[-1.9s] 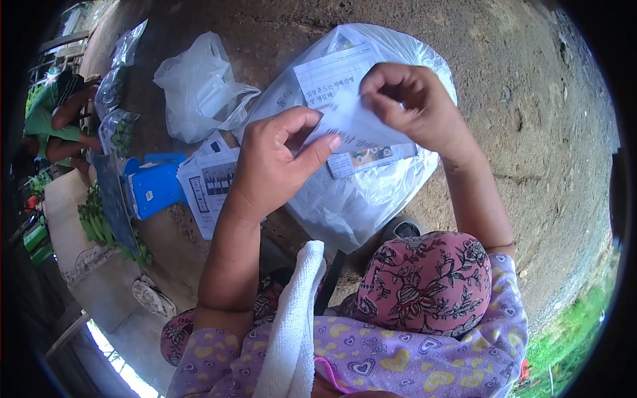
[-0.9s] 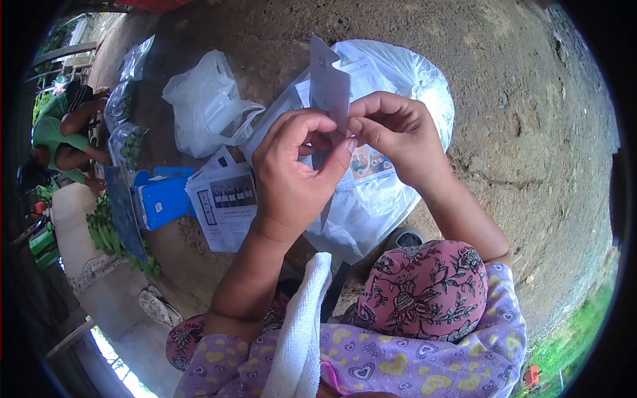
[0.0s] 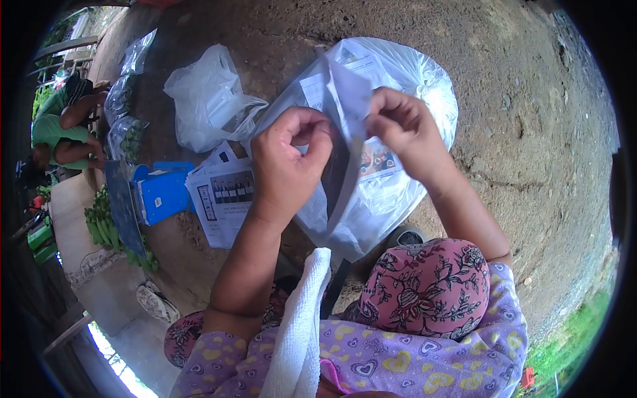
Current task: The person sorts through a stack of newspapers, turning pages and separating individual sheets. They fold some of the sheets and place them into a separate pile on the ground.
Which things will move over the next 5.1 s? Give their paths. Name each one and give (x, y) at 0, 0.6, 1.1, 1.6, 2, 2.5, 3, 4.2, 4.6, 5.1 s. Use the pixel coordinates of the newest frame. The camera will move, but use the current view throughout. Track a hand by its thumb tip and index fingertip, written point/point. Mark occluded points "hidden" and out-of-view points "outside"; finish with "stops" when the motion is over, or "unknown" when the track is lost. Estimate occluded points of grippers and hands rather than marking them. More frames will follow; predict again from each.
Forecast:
newspaper sheet with boxed article: (343, 129) (343, 165) (343, 164) (348, 164) (387, 171) (460, 186) (326, 170) (251, 200) (246, 204) (240, 207)
newspaper piece with building photo: hidden hidden hidden hidden (299, 161) (299, 168) (279, 175) hidden hidden hidden
left hand: (325, 127)/(320, 119) (259, 130)/(266, 134) (306, 136)/(307, 120) (338, 127)/(338, 106) (336, 126)/(337, 106) (336, 126)/(336, 106) (259, 143)/(250, 146) (224, 175)/(221, 172) (225, 189)/(213, 189) (217, 194)/(209, 187)
right hand: (367, 119)/(363, 121) (431, 100)/(426, 100) (427, 107)/(422, 109) (413, 105)/(420, 109) (430, 126)/(430, 132) (491, 182)/(483, 177) (353, 154)/(359, 151) (364, 153)/(364, 146) (365, 149)/(367, 144) (365, 147)/(367, 145)

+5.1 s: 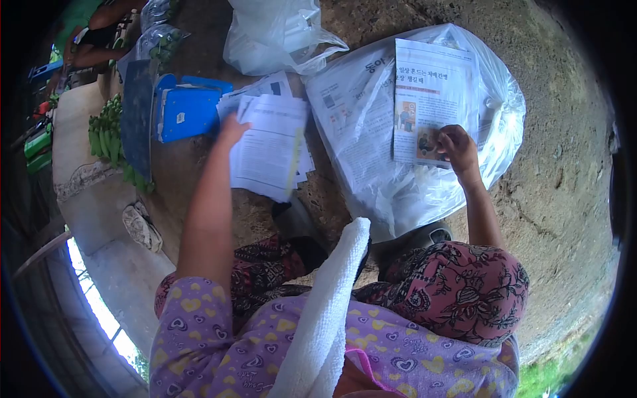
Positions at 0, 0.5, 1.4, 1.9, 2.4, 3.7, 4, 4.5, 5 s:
newspaper sheet with boxed article: (269, 147) (260, 163) (339, 146) stops
newspaper sheet with colourful illustrations: (434, 102) (437, 106) (480, 108) (487, 109) (486, 112) (480, 111) (480, 110) (478, 112) (441, 112)
left hand: (251, 126)/(243, 116) (289, 98)/(274, 75) (483, 142)/(476, 122) (490, 154)/(481, 126) (484, 162)/(479, 131) (476, 150)/(472, 127) (473, 145)/(471, 125) (440, 110)/(439, 105) (358, 88)/(354, 83)
right hand: (441, 134)/(441, 133) (477, 122)/(487, 117) (485, 120)/(484, 100) (494, 140)/(493, 115) (492, 140)/(490, 122) (490, 132)/(481, 121) (491, 129)/(480, 120) (519, 126)/(516, 123) (508, 110)/(521, 98)

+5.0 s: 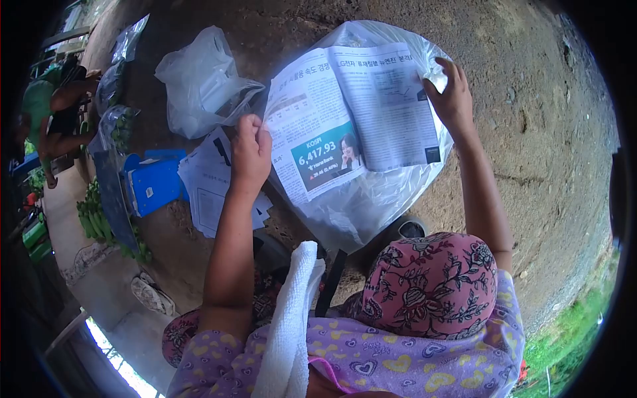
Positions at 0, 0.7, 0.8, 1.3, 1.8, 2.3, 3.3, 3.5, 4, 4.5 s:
newspaper sheet with colourful illustrations: (353, 114) (339, 121) (339, 122) (343, 130) (345, 145) (335, 156) (388, 137) (391, 135) (382, 137) (357, 142)
newspaper piece with teal KOSPI photo: hidden hidden hidden hidden hidden hidden (254, 186) (223, 208) (219, 201) (217, 196)
left hand: (265, 127)/(260, 125) (314, 80)/(304, 56) (319, 74)/(313, 62) (323, 79)/(317, 80) (287, 125)/(284, 115) (272, 136)/(268, 130) (217, 173)/(216, 170) (193, 188)/(193, 182) (200, 161)/(195, 146) (328, 135)/(309, 111)
right hand: (425, 80)/(436, 61) (332, 65)/(326, 56) (331, 66)/(326, 57) (331, 75)/(330, 69) (356, 91)/(357, 80) (379, 97)/(384, 91) (414, 87)/(418, 89) (413, 88)/(414, 89) (403, 91)/(406, 90) (394, 75)/(392, 77)

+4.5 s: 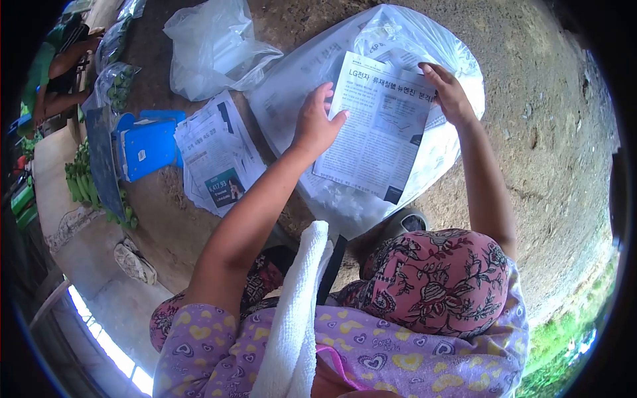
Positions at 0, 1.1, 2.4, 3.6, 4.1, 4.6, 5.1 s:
newspaper sheet with colourful illustrations: (376, 126) (381, 130) (381, 128) (382, 114) (388, 122) (386, 120) (394, 122)
left hand: (346, 115)/(330, 86) (342, 125)/(336, 117) (340, 119)/(335, 110) (333, 104)/(330, 103) (372, 125)/(360, 110) (386, 123)/(381, 119) (390, 129)/(386, 121)
right hand: (426, 67)/(420, 68) (418, 139)/(418, 134) unknown

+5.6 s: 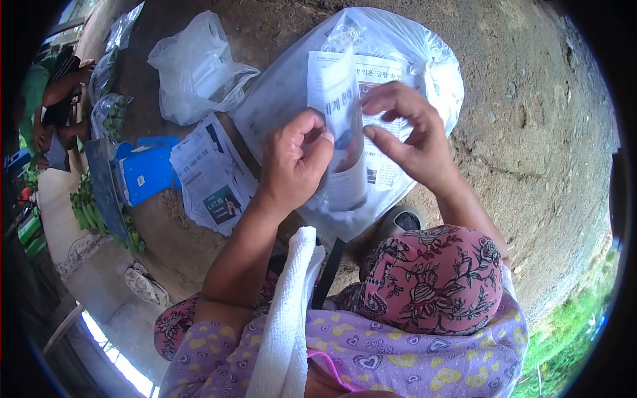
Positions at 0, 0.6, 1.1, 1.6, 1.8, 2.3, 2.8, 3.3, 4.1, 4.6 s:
newspaper sheet with colourful illustrations: (338, 129) (363, 152) (354, 132) (366, 122) (366, 123) (367, 124) (366, 121) (371, 119) (366, 122) (369, 107)
left hand: (327, 134)/(325, 139) (353, 151)/(348, 149) (359, 151)/(350, 135) (371, 157)/(355, 122) (374, 161)/(359, 125) (374, 161)/(358, 130) (370, 156)/(359, 130) (373, 153)/(363, 129) (366, 146)/(357, 122) (362, 144)/(358, 127)
right hand: (365, 135)/(370, 112) (373, 137)/(383, 126) (373, 142)/(370, 126) (380, 150)/(381, 131) (382, 146)/(381, 132) (385, 143)/(379, 131) (391, 134)/(383, 131) (394, 120)/(384, 129) (377, 135)/(376, 123) (377, 138)/(379, 125)

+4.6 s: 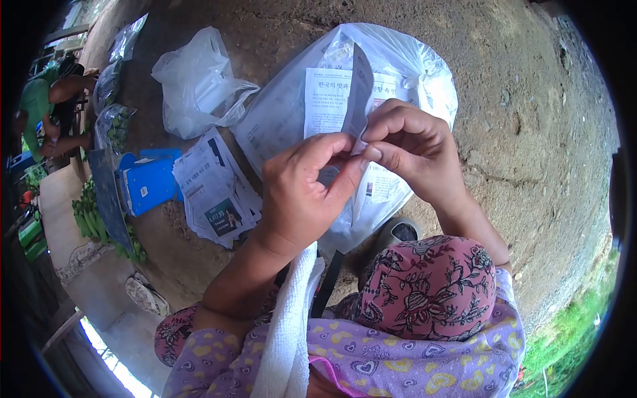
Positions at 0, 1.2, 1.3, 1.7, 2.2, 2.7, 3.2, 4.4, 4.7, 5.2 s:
newspaper sheet with colourful illustrations: (358, 124) (364, 138) (325, 147) (298, 136) (251, 142) (277, 163) (328, 158) (370, 161) (361, 139) (353, 133)
newspaper piece with dark blue advert: hidden hidden hidden hidden hidden hidden hidden (292, 175) (265, 178) (194, 195)
left hand: (353, 159)/(349, 143) (270, 136)/(271, 129) (270, 143)/(277, 132) (223, 143)/(227, 136) (205, 171)/(213, 159) (185, 153)/(190, 150) (312, 112)/(304, 105) (261, 153)/(258, 149) (232, 158)/(230, 155) (156, 195)/(152, 188)
right hand: (366, 154)/(367, 141) (458, 83)/(454, 83) (455, 78)/(458, 63) (353, 95)/(342, 68) (316, 95)/(297, 62) (318, 104)/(318, 90) (331, 120)/(327, 107) (391, 111)/(395, 107) (394, 99)/(397, 96) (386, 89)/(386, 82)

